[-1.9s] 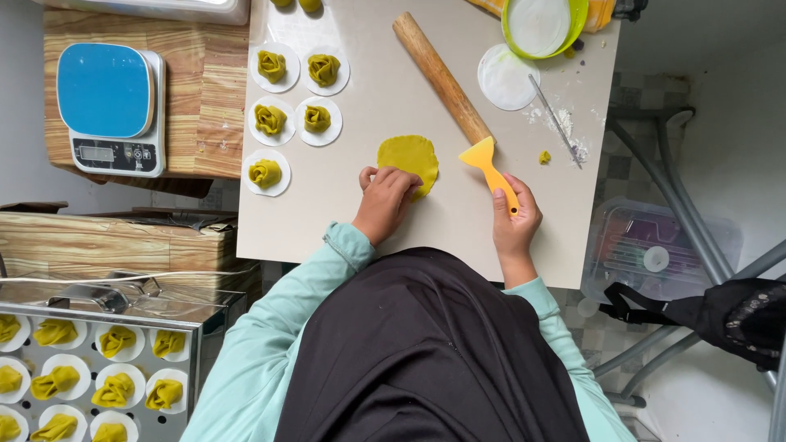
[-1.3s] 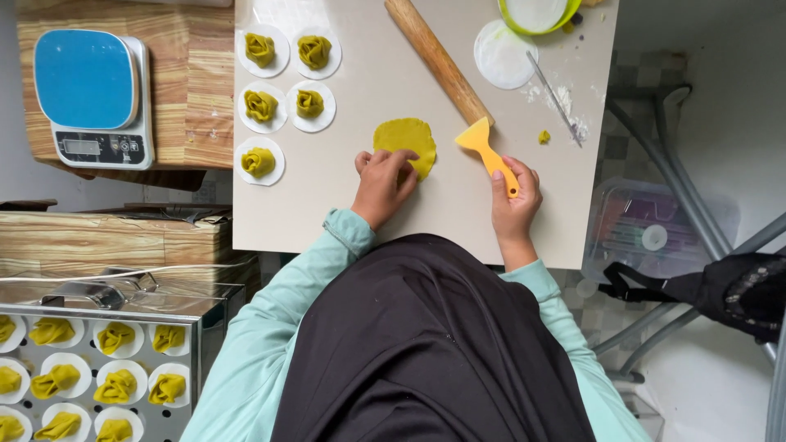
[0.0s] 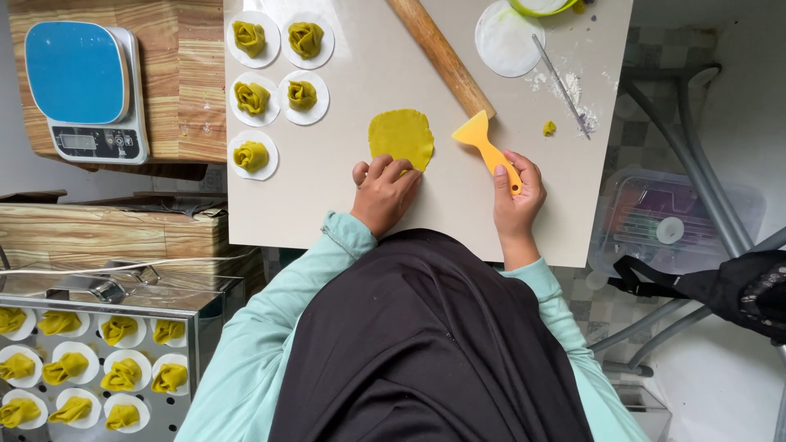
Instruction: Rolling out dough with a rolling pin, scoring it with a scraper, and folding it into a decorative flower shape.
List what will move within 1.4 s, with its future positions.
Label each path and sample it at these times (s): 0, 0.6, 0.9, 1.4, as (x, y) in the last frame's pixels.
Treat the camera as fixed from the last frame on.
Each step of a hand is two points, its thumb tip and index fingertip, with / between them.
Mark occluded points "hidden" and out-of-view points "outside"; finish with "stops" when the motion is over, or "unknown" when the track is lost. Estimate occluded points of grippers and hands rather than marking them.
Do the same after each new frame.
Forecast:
left hand: (416, 179)/(417, 176) (419, 190)/(422, 186) (426, 200)/(419, 172) (435, 209)/(423, 170)

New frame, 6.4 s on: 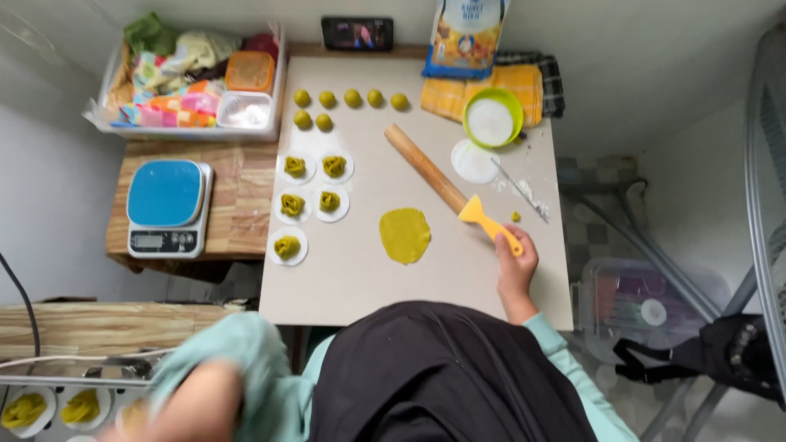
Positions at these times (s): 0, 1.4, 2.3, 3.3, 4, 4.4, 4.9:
yellow plastic scraper: (486, 223) (426, 234) (425, 221) (420, 197) (412, 212) (410, 195) (395, 214)
left hand: (242, 349)/(227, 370) (417, 260)/(391, 217) (417, 260)/(390, 216) (416, 259)/(383, 216) (416, 259)/(385, 215) (413, 261)/(382, 217) (397, 277)/(384, 241)
right hand: (502, 234)/(509, 227) (415, 233)/(418, 233) (414, 224)/(424, 215) (412, 201)/(418, 191) (401, 220)/(402, 206) (402, 205)/(400, 194) (391, 221)/(380, 214)

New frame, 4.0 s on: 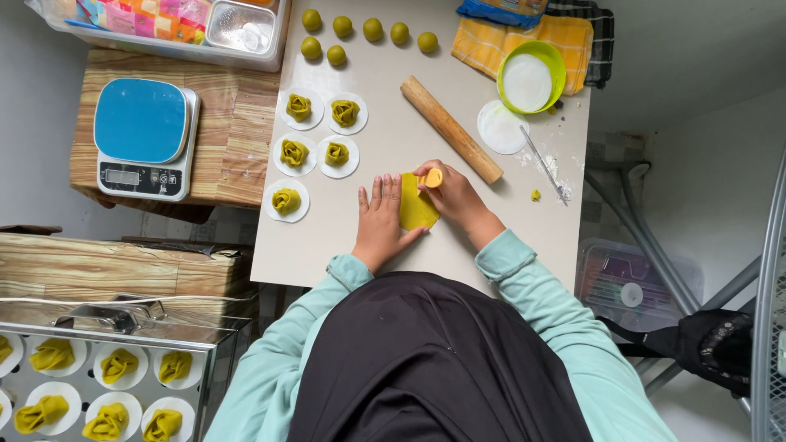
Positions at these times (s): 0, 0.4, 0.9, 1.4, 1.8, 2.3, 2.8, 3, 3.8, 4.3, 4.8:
yellow plastic scraper: (431, 179) (430, 159) (413, 180) (409, 186) (390, 163) (436, 210) (430, 208) (427, 210) (461, 203) (482, 183) (482, 183)
left hand: (427, 229)/(399, 178) (423, 232)/(396, 180) (406, 246)/(395, 207) unknown
right hand: (419, 187)/(422, 172) (419, 169)/(420, 157) (408, 187)/(398, 178) (407, 187)/(398, 185) (387, 173)/(379, 163) (424, 215)/(432, 200) (417, 218)/(426, 204) (414, 219)/(423, 208) (459, 224)/(467, 195) (442, 210)/(449, 209) (438, 210)/(450, 212)

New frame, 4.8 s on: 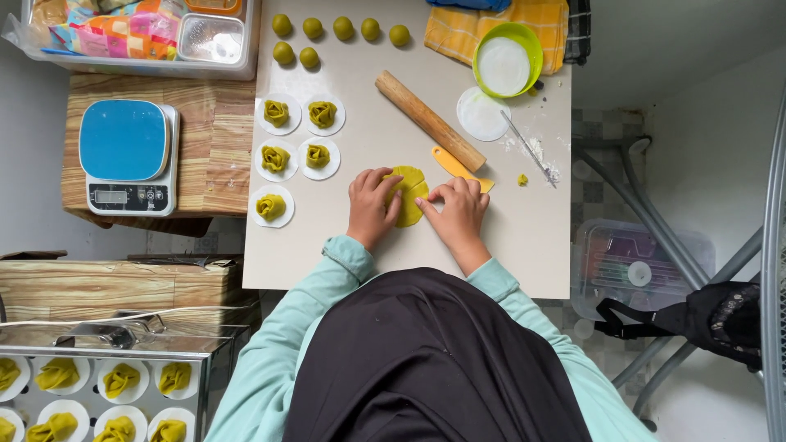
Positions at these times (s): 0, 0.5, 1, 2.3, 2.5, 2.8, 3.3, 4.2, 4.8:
left hand: (396, 193)/(399, 180) (400, 194)/(411, 178) (403, 191)/(404, 188) (398, 194)/(397, 191) (398, 193)/(397, 190) (397, 192)/(396, 189) (397, 192)/(396, 190) (395, 194)/(395, 193) (383, 204)/(390, 187)
right hand: (420, 202)/(433, 203) (412, 204)/(417, 204) (409, 202)/(415, 200) (409, 203)/(410, 190) (409, 204)/(409, 193) (410, 203)/(410, 190) (408, 202)/(406, 184) (402, 205)/(409, 181) (406, 209)/(414, 198)

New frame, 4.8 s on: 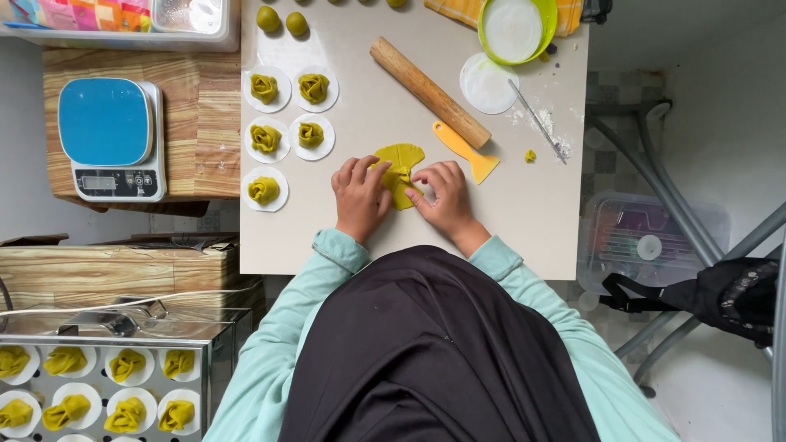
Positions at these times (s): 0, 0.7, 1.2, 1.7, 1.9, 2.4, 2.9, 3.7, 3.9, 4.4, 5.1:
flattened yellow-green dough piece: (399, 176) (388, 188) (391, 190) (396, 186) (397, 182) stops
left hand: (381, 186)/(388, 167) (357, 176)/(351, 151) (358, 177)/(353, 153) (386, 189)/(375, 181) (391, 190)/(382, 190) (393, 195)/(391, 187) (395, 194)/(388, 185) (389, 180)/(386, 173) (396, 170)/(388, 173) (391, 183)/(391, 175) (401, 193)/(392, 171)
right hand: (405, 191)/(413, 180) (370, 167)/(372, 169) (361, 170)/(368, 167) (378, 164)/(384, 163) (384, 166)/(389, 164) (392, 167)/(400, 164) (394, 170)/(396, 154) (398, 198)/(412, 193) (402, 196)/(407, 193) (408, 189)/(411, 186) (415, 168)/(420, 166)

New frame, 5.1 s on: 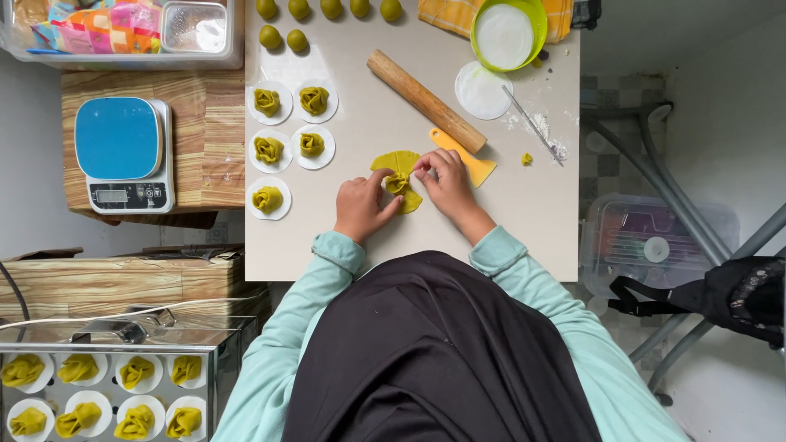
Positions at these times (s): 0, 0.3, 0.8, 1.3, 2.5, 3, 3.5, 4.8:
left hand: (399, 197)/(390, 176) (399, 193)/(389, 179) (402, 193)/(391, 180) (376, 170)/(377, 167) (388, 184)/(382, 166) (385, 195)/(378, 168) (383, 201)/(380, 172) (399, 209)/(392, 208)
right hand: (412, 172)/(417, 170) (398, 156)/(395, 147) (388, 155)/(395, 154) (388, 162)/(393, 161) (404, 170)/(391, 163) (418, 159)/(408, 147) (411, 172)/(405, 159) (401, 206)/(407, 197)

